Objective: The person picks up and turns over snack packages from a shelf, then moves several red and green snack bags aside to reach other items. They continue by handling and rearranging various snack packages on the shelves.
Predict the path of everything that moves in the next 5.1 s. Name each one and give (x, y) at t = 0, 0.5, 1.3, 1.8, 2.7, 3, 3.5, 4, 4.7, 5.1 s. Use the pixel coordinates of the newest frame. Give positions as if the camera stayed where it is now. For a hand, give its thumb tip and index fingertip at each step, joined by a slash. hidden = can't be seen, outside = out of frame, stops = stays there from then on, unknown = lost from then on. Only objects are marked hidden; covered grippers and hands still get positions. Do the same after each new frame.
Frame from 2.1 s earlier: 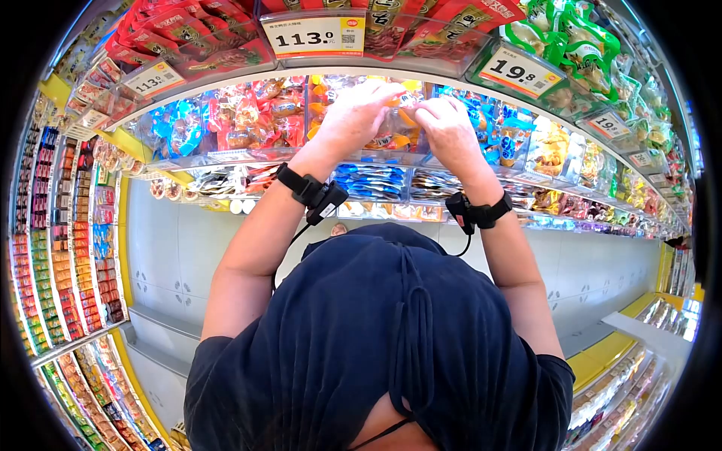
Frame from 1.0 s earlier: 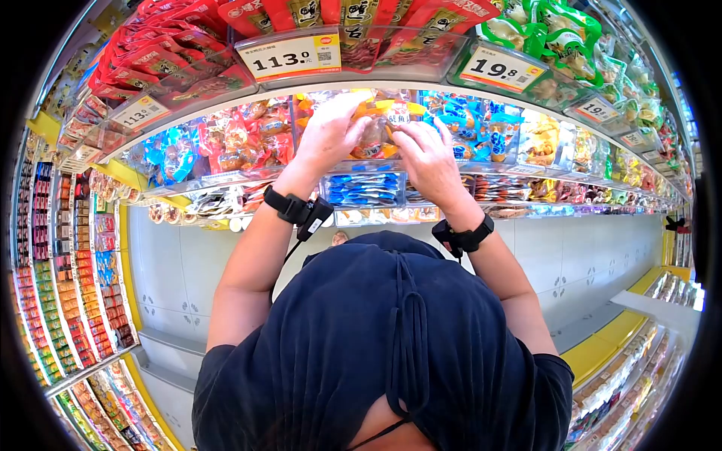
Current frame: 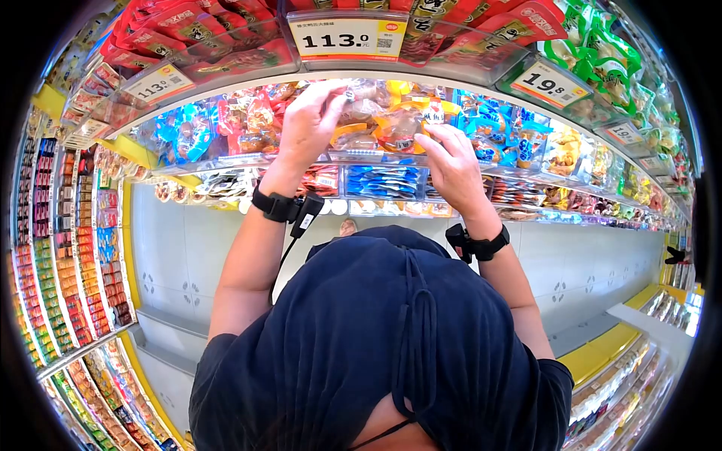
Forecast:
clear snack packet with orange ends: (406, 125) (401, 115) (366, 129) stops
left hand: (343, 99)/(343, 87) (302, 126)/(294, 97) (303, 128)/(293, 102) (252, 150)/(244, 128) (264, 157)/(256, 132) (266, 155)/(259, 132) (267, 157)/(261, 135) stops
right hand: (431, 155)/(419, 137) (394, 144)/(387, 122) (406, 168)/(399, 154) (402, 244)/(404, 238) (398, 264)/(398, 255) (397, 261)/(397, 256) (399, 263)/(401, 258) (423, 234)/(430, 215) (464, 146)/(477, 130) (465, 148)/(479, 133)

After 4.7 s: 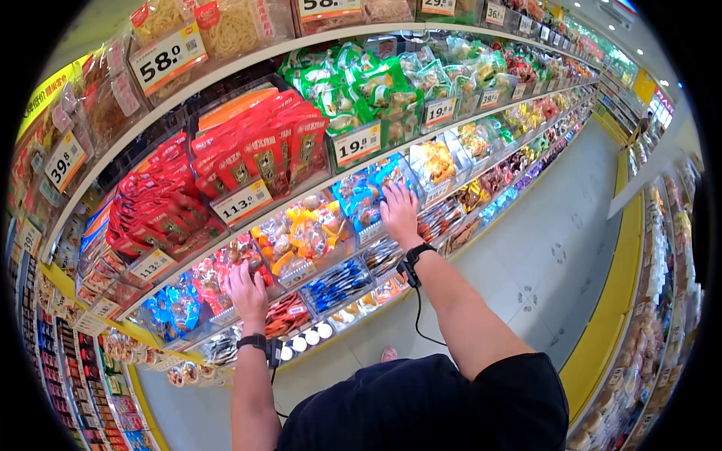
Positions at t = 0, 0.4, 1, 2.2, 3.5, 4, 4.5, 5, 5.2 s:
left hand: (256, 275)/(244, 261) (257, 276)/(245, 262) (257, 276)/(243, 261) (258, 273)/(245, 259) (261, 156)/(239, 131) (255, 153)/(235, 127) (260, 153)/(237, 127) (259, 152)/(238, 125) (258, 153)/(237, 131)
right hand: (382, 204)/(384, 188) (383, 204)/(386, 189) (380, 179)/(384, 152) unknown

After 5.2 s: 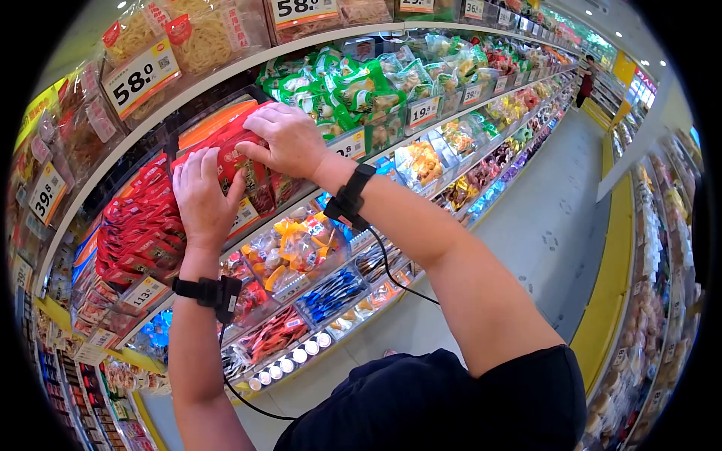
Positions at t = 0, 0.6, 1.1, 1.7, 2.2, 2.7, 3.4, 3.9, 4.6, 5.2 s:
bunch of red snack bags: (233, 166) (235, 164) (236, 161) (237, 160) (236, 159) (234, 154) (249, 163) (254, 152) (243, 156) (241, 155)
left hand: (239, 171)/(217, 149) (238, 173)/(215, 151) (238, 175)/(215, 151) (249, 186)/(221, 148) (251, 176)/(223, 146) (256, 169)/(228, 147) (249, 174)/(223, 136) (277, 165)/(257, 122) (269, 161)/(255, 131) (270, 164)/(253, 133)
right hand: (239, 150)/(251, 127) (239, 150)/(252, 125) (240, 150)/(255, 128) (249, 156)/(261, 135) (249, 155)/(261, 135) (248, 156)/(260, 134) (289, 144)/(283, 113) (275, 147)/(277, 116) (276, 150)/(275, 117) (279, 152)/(278, 121)

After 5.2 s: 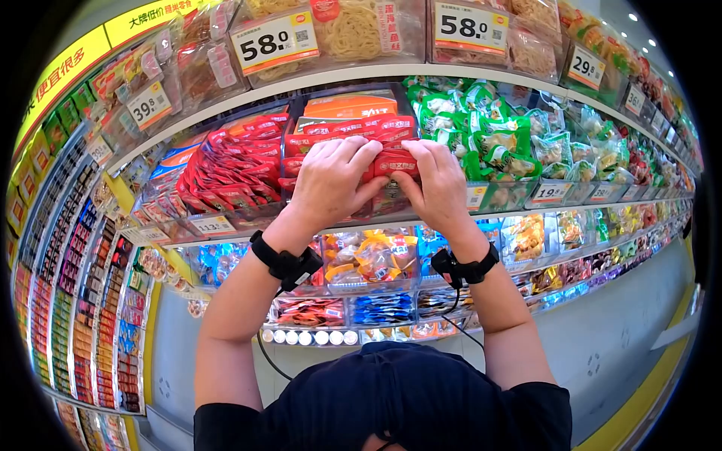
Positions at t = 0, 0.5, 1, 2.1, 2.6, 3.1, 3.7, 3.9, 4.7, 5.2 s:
bunch of red snack bags: (359, 156) (358, 167) (357, 169) (354, 166) (355, 164) (345, 163) (350, 186) stops
left hand: (382, 181)/(378, 144) (370, 178)/(353, 141) (369, 174)/(354, 140) (361, 182)/(351, 146) (308, 195)/(286, 154) (267, 191)/(243, 180) (286, 271)/(283, 260) (283, 276)/(284, 268) (318, 272)/(311, 249) (372, 255)/(367, 249)
right hand: (396, 174)/(407, 144) (396, 168)/(408, 147) (394, 163)/(397, 142) (384, 175)/(380, 147) (387, 170)/(389, 141) (390, 171)/(397, 140) (374, 262)/(370, 251) (384, 266)/(381, 253) (399, 278)/(394, 268) (417, 292)/(415, 279)

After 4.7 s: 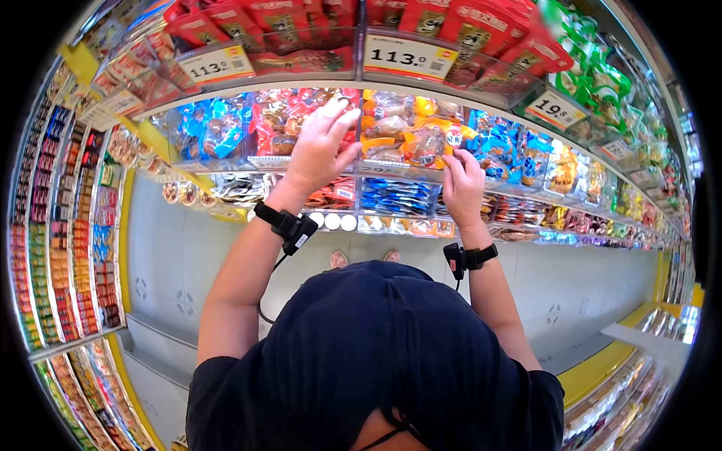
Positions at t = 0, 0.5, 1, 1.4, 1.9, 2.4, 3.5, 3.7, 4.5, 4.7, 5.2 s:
clear snack packet with orange ends: (433, 142) (439, 143) (440, 173) (475, 201) (487, 198) (481, 190) (515, 221) stops
clear snack packet with orange ends: hidden hidden (448, 131) (451, 146) (458, 145) (484, 167) (525, 198) stops
clear snack packet with orange ends: hidden hidden hidden hidden hidden (439, 152) (449, 156) (446, 158) (446, 157) (451, 157) (456, 159)
left hand: (358, 143)/(357, 111) (426, 135)/(418, 127) (435, 148)/(430, 151) (458, 150)/(443, 135) (455, 136)/(458, 132) (428, 116)/(425, 108) (435, 157)/(437, 147) (428, 166)/(427, 154) (426, 157)/(434, 146) (433, 155)/(443, 145) (443, 141)/(441, 132)
right hand: (449, 170)/(447, 157) (469, 192)/(471, 177) (462, 178)/(448, 155) (485, 191)/(478, 185) (507, 184)/(489, 175) (500, 170)/(491, 162) (537, 207)/(530, 196) (538, 206)/(530, 194) (537, 203)/(529, 193) (536, 203)/(527, 190) (539, 207)/(531, 196)

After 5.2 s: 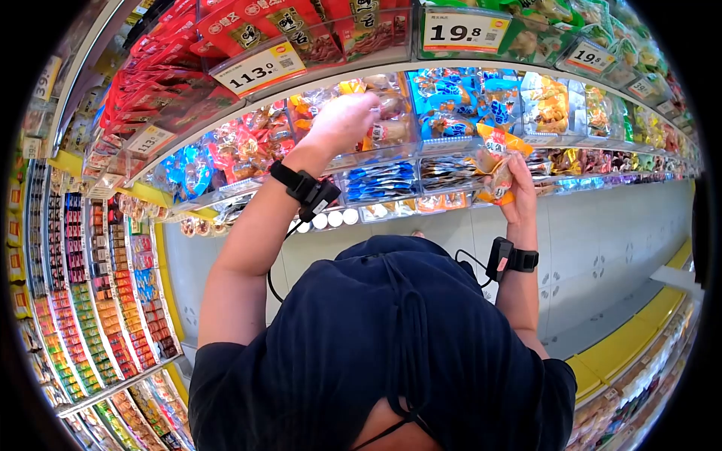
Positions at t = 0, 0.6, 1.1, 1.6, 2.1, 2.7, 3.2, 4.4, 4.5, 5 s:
clear snack packet with orange ends: (496, 180) (499, 185) (496, 181) (496, 182) (482, 177) (473, 170) (463, 157) (400, 128) (383, 123) (355, 119)
clear snack packet with orange ends: (496, 150) (502, 157) (497, 152) (499, 154) (480, 150) (388, 103) (390, 104) (354, 102) stops
left hand: (377, 117)/(374, 109) (373, 107)/(373, 104) (374, 113)/(374, 108) (375, 97)/(373, 91) (425, 128)/(419, 114) (379, 98)/(378, 91) (381, 101)/(374, 83) (387, 134)/(385, 114) (378, 134)/(379, 116) (352, 121)/(343, 114)
right hand: (513, 157)/(503, 147) (518, 163)/(510, 152) (511, 157)/(501, 147) (510, 158)/(501, 150) (491, 152)/(480, 142) (477, 149)/(466, 143) (474, 142)/(464, 137) (413, 112)/(403, 107) (399, 107)/(387, 101) (450, 136)/(441, 133)

